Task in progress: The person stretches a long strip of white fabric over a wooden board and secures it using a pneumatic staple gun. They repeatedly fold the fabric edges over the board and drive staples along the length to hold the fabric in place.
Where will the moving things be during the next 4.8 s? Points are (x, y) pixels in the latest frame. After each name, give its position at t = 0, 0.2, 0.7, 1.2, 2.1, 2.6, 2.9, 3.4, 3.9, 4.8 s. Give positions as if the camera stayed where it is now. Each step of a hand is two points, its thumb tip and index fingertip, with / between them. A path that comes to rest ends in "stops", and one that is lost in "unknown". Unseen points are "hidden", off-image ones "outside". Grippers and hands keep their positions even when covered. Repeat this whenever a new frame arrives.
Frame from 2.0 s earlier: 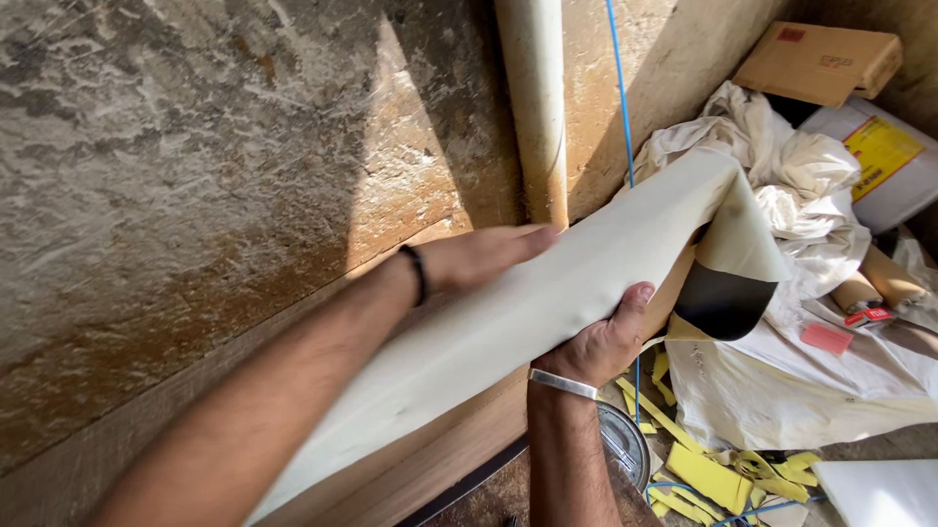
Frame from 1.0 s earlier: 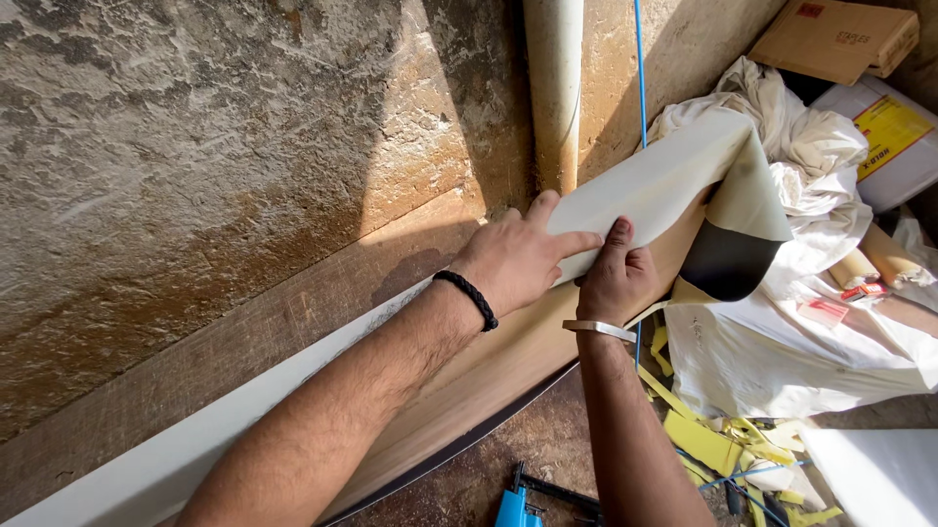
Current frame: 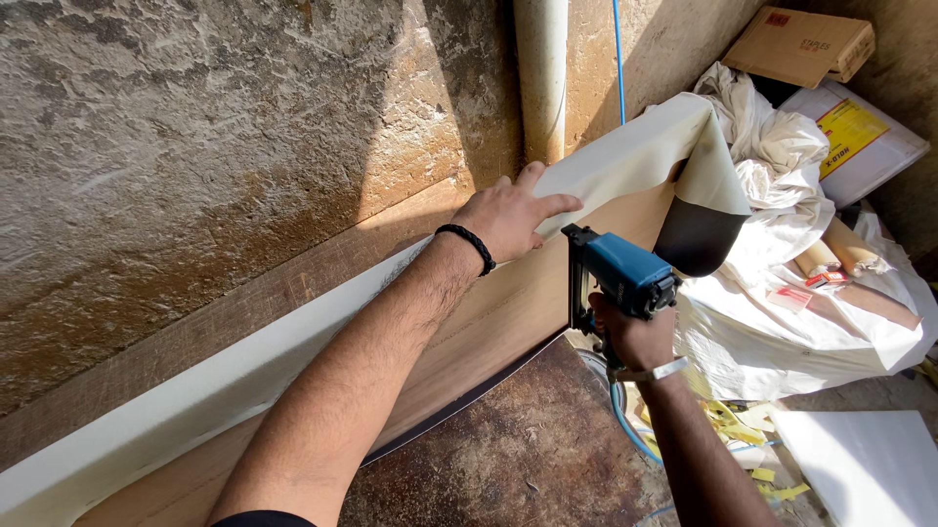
blue pneumatic staple gun: (619, 275) (603, 280) (505, 341) (537, 405) (549, 396) (536, 417) (533, 419) (728, 190) (687, 209) (524, 478)
long white fabric strip: (359, 307) (337, 323) (311, 340) (489, 259) (516, 252) (446, 242) (433, 250) (439, 249) (402, 271) (328, 366)
long wooden board: (469, 337) (464, 338) (437, 358) (487, 338) (509, 323) (528, 300) (524, 303) (543, 293) (522, 298) (355, 450)
left hand: (537, 246)/(578, 208) (538, 222)/(577, 204) (538, 208)/(578, 189) (577, 166)/(567, 174) (614, 178)/(626, 125) (609, 186)/(652, 114) (608, 189)/(651, 121) (597, 195)/(648, 120) (596, 196)/(631, 117) (211, 390)/(213, 383)
right hand: (592, 301)/(600, 287) (576, 299)/(582, 279) (492, 353)/(508, 349) (540, 437)/(535, 400) (661, 180)/(629, 172) (520, 408)/(534, 402) (533, 441)/(538, 414) (663, 226)/(670, 220) (633, 242)/(636, 235) (515, 464)/(530, 451)

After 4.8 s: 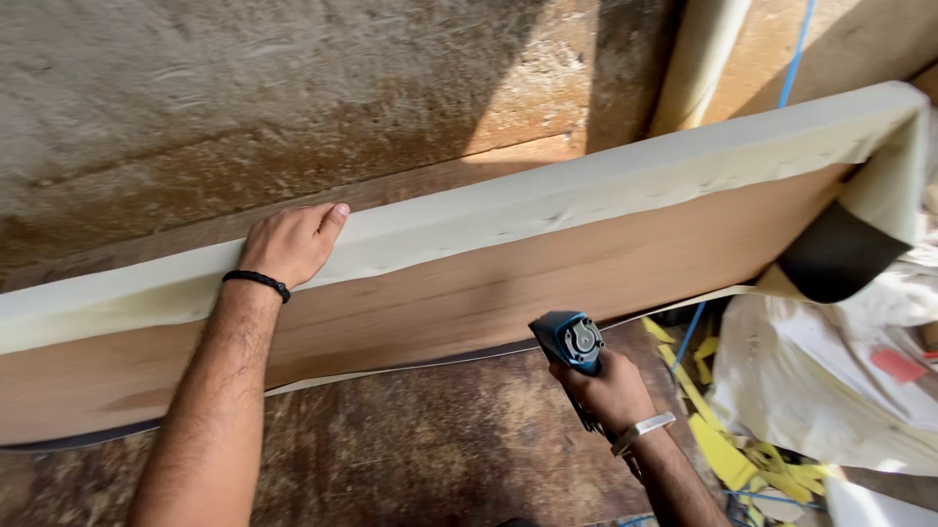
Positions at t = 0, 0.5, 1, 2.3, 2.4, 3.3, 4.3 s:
blue pneumatic staple gun: (570, 348) (376, 470) (377, 453) (397, 442) stops
long white fabric strip: (425, 231) (303, 260) (224, 284) (70, 339) (78, 342) (68, 339) (137, 322)
long wooden board: (425, 307) (314, 341) (251, 358) (17, 409) (19, 409) (70, 388) (135, 384)
left hand: (341, 208)/(338, 214) (249, 238)/(252, 237) (166, 271)/(168, 268) (41, 308)/(89, 316) (51, 317)/(105, 320) outside/(46, 314) (20, 369)/(52, 360)
right hand: (556, 368)/(571, 368) (405, 492)/(409, 448) (368, 458)/(372, 424) (10, 355)/outside (21, 368)/(2, 357) (52, 371)/(71, 372) (76, 374)/(86, 378)

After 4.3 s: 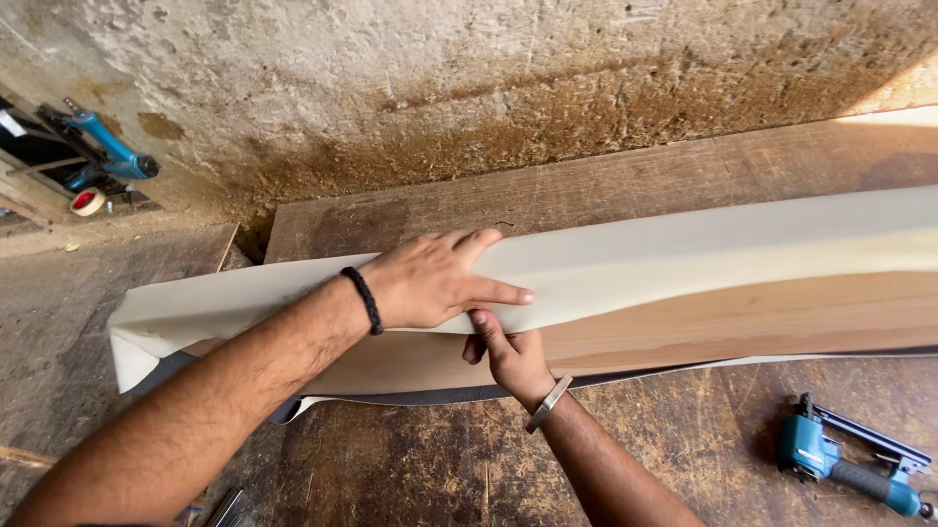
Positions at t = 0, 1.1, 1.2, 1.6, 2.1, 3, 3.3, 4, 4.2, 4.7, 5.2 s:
blue pneumatic staple gun: (835, 451) (537, 418) (512, 395) (543, 391) (545, 437) (545, 437) (545, 437) (545, 437) (555, 438) (651, 369) (613, 340)
long white fabric strip: (601, 266) (575, 248) (573, 249) (589, 250) (614, 244) (637, 252) (621, 250) (692, 231) (694, 220) (715, 217) (709, 214)
long wooden board: (601, 341) (568, 327) (569, 326) (571, 337) (550, 329) (543, 325) (535, 320) (622, 307) (618, 306) (585, 317) (539, 316)
left hand: (482, 308)/(527, 302) (467, 310)/(523, 283) (468, 311)/(529, 284) (476, 315)/(545, 250) (550, 208)/(551, 228) (646, 185)/(655, 195) (537, 216)/(550, 216) (606, 255)/(663, 260) (598, 254)/(663, 254) (608, 271)/(672, 254) (649, 250)/(690, 235)
right hand: (481, 320)/(472, 326) (547, 445)/(558, 384) (516, 428)/(536, 358) (545, 422)/(563, 377) (666, 291)/(651, 275) (741, 282)/(720, 260) (737, 277)/(720, 245) (568, 381)/(588, 386) (532, 465)/(567, 428) (613, 377)/(629, 360) (585, 350)/(603, 330)

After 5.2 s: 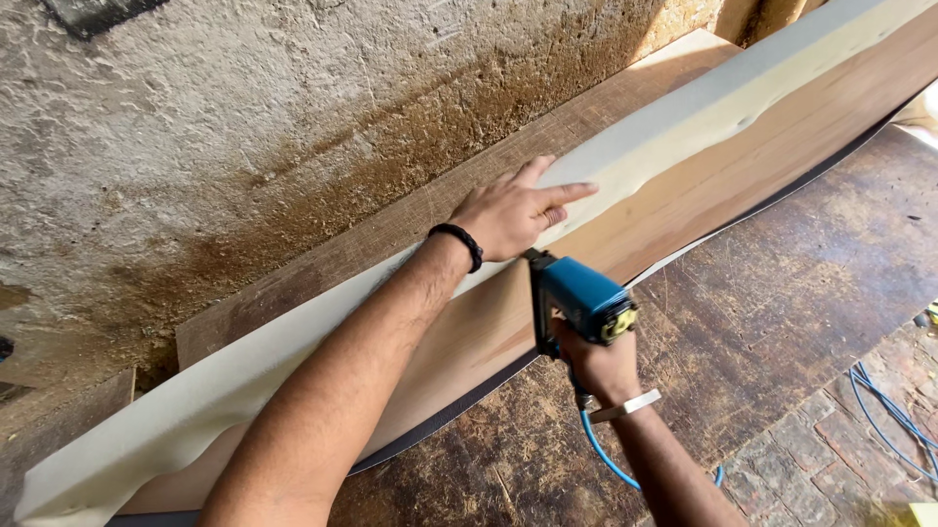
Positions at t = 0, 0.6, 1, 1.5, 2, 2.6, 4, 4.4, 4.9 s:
blue pneumatic staple gun: (577, 305) (545, 356) (592, 395) (592, 395) (592, 395) (592, 395) (761, 208) (716, 195) (616, 259)
long white fabric strip: (601, 168) (588, 174) (634, 153) (632, 166) (646, 173) (608, 181) (709, 93) (696, 86) (628, 134)
long wooden board: (506, 315) (542, 282) (619, 240) (585, 270) (573, 275) (558, 284) (621, 235) (599, 234) (625, 215)
left hand: (570, 216)/(594, 191) (568, 185)/(567, 145) (574, 156)/(558, 162) (577, 162)/(572, 173) (717, 106)/(703, 61) (602, 142)/(602, 131) (622, 154)/(694, 108) (649, 136)/(679, 93) (587, 147)/(575, 117)
right hand: (558, 327)/(564, 303) (541, 385)/(551, 376) (602, 328)/(603, 306) (686, 164)/(671, 171) (700, 170)/(670, 156) (689, 176)/(660, 163) (707, 242)/(715, 221) (670, 231)/(677, 214) (583, 288)/(588, 273)

